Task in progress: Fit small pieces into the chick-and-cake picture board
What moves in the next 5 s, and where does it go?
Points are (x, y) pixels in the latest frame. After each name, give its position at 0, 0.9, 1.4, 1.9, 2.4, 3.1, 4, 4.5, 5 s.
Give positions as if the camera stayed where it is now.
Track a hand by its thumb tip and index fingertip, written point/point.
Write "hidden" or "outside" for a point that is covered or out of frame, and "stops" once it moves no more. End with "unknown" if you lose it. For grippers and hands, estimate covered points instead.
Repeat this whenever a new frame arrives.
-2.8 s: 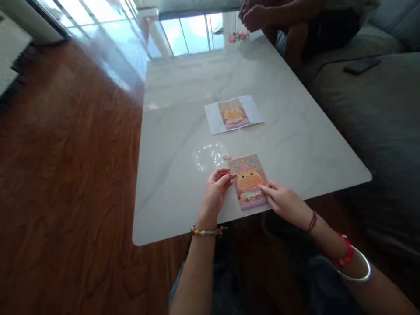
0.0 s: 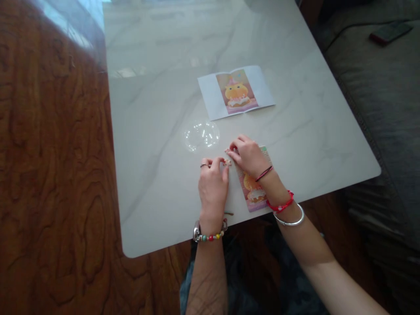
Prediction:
small pinkish jigsaw piece: (228, 163) (231, 164) (243, 156) (252, 158) (236, 156) (232, 167) stops
small pink-and-white jigsaw piece: (228, 151) (275, 155) (278, 163) (285, 171) (281, 172) (281, 171) (279, 167) stops
left hand: (226, 167)/(226, 162) (225, 160)/(225, 156) (240, 158)/(241, 157) (250, 159)/(252, 156) (234, 159)/(236, 155) (228, 169)/(227, 163) (226, 173)/(227, 169) (226, 174)/(226, 170) (227, 169)/(226, 171)
right hand: (229, 151)/(231, 151) (277, 156)/(274, 155) (283, 165)/(277, 163) (288, 172)/(283, 171) (286, 174)/(281, 173) (287, 172)/(280, 171) (285, 170)/(279, 167) stops

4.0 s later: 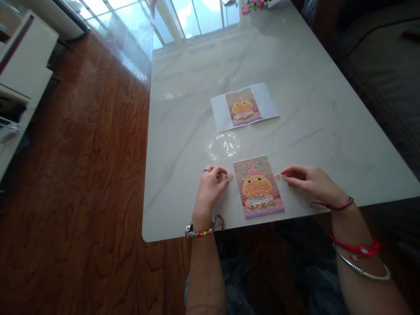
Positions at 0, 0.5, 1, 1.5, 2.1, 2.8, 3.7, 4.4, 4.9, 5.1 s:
small pinkish jigsaw piece: (230, 176) (230, 176) (230, 175) (240, 174) (241, 179) (248, 178) hidden hidden (240, 176) (240, 176)
small pink-and-white jigsaw piece: (279, 177) (278, 176) (278, 176) (278, 176) (274, 181) (273, 181) (264, 180) (262, 181) (271, 119) (266, 122)
left hand: (227, 179)/(228, 176) (227, 180)/(227, 176) (228, 176)/(226, 177) (238, 176)/(242, 172) (242, 182)/(242, 175) (248, 179)/(250, 179) (257, 184)/(259, 184) (254, 183)/(257, 182) (232, 151)/(224, 136) (232, 150)/(223, 135)
right hand: (285, 180)/(281, 177) (285, 179)/(280, 176) (286, 179)/(281, 177) (284, 179)/(279, 177) (280, 184)/(276, 182) (279, 184)/(272, 180) (269, 185)/(263, 180) (267, 185)/(263, 180) (278, 127)/(274, 125) (273, 126)/(269, 124)

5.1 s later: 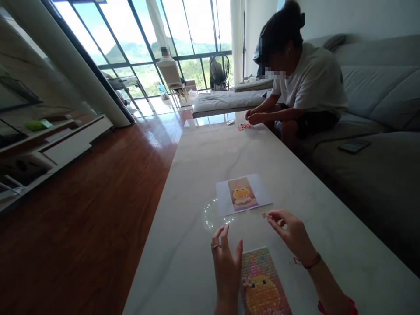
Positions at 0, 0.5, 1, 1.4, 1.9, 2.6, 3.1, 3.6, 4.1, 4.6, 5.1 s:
small pink-and-white jigsaw piece: (265, 215) (268, 230) (280, 284) (283, 292) (273, 283) (280, 301) (277, 289) (264, 264) (267, 241) (280, 297) (277, 312)
left hand: (237, 241)/(230, 225) (239, 244)/(237, 232) (267, 283)/(268, 277) (260, 285)/(263, 282) (266, 294)/(270, 288) (268, 306)/(269, 301) (265, 307)/(273, 297) (255, 273)/(250, 256) (235, 265)/(226, 244) (252, 308)/(253, 308) (252, 305)/(256, 298)
right hand: (271, 220)/(268, 216) (274, 230)/(271, 227) (286, 294)/(279, 286) (289, 296)/(280, 294) (278, 289)/(272, 282) (284, 299)/(279, 301) (280, 292)/(274, 288) (266, 265)/(266, 267) (272, 247)/(271, 246) (283, 309)/(278, 302) outside/(276, 313)

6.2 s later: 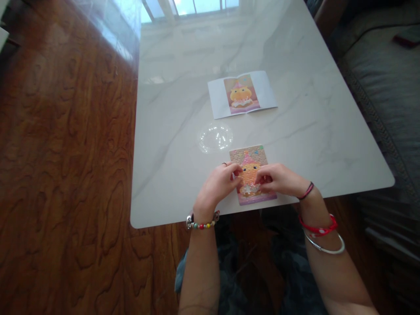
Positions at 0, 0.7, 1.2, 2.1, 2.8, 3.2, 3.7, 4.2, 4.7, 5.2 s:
small pink-and-white jigsaw piece: (258, 186) (259, 186) (259, 185) (258, 186) (253, 184) (251, 188) (249, 191) (247, 189) (246, 189) (250, 190)
left hand: (238, 179)/(243, 176) (249, 184)/(247, 178) (250, 185)/(247, 178) (246, 179)/(247, 178) (238, 179)/(246, 178) stops
right hand: (261, 188)/(259, 188) (262, 186)/(261, 187) (263, 184)/(263, 188) (261, 185)/(259, 187) (258, 185)/(255, 188) (254, 189)/(254, 192) (252, 192)/(250, 188) (252, 189)/(254, 191) (248, 189)/(252, 191) (253, 190)/(251, 192)

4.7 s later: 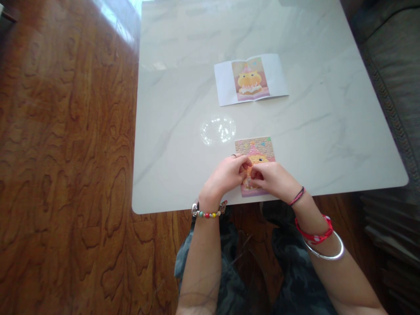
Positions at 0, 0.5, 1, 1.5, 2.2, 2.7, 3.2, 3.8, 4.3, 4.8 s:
small pink-and-white jigsaw piece: (249, 180) (253, 181) (256, 177) (258, 177) (260, 178) (259, 178) (261, 178) (259, 180) hidden hidden
left hand: (243, 172)/(251, 171) (243, 172)/(251, 171) (242, 172)/(251, 170) (243, 173)/(251, 170) (257, 177)/(250, 168) (256, 178)/(250, 166) (255, 179)/(251, 167) (253, 178)/(251, 167) (208, 141)/(206, 134) (240, 148)/(241, 141)
right hand: (252, 181)/(255, 183) (257, 182)/(255, 184) (261, 178)/(257, 180) (262, 177)/(258, 180) (263, 177)/(263, 181) (263, 178)/(265, 180) (265, 178)/(269, 180) (262, 180)/(270, 181) (288, 142)/(290, 148) (288, 140)/(287, 147)

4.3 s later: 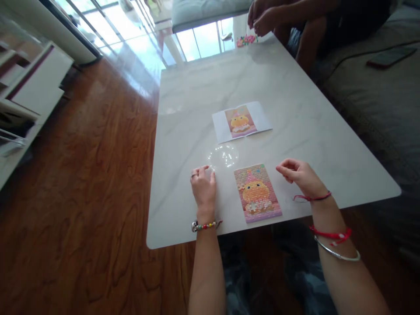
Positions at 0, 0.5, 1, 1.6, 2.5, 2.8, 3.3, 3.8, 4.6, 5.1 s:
small pinkish jigsaw piece: (241, 187) (241, 187) (243, 187) (252, 197) (250, 202) (251, 203) (252, 205) hidden hidden hidden
left hand: (212, 173)/(210, 167) (238, 176)/(239, 170) (241, 191)/(241, 190) (249, 200)/(248, 199) (246, 200)/(244, 199) stops
right hand: (276, 168)/(280, 172) (276, 166)/(278, 171) (272, 170)/(273, 174) (257, 202)/(253, 198) (260, 203)/(252, 206) (256, 202)/(254, 206) (264, 208)/(254, 208) (261, 214)/(256, 210) (264, 217)/(254, 210) (281, 193)/(270, 187)

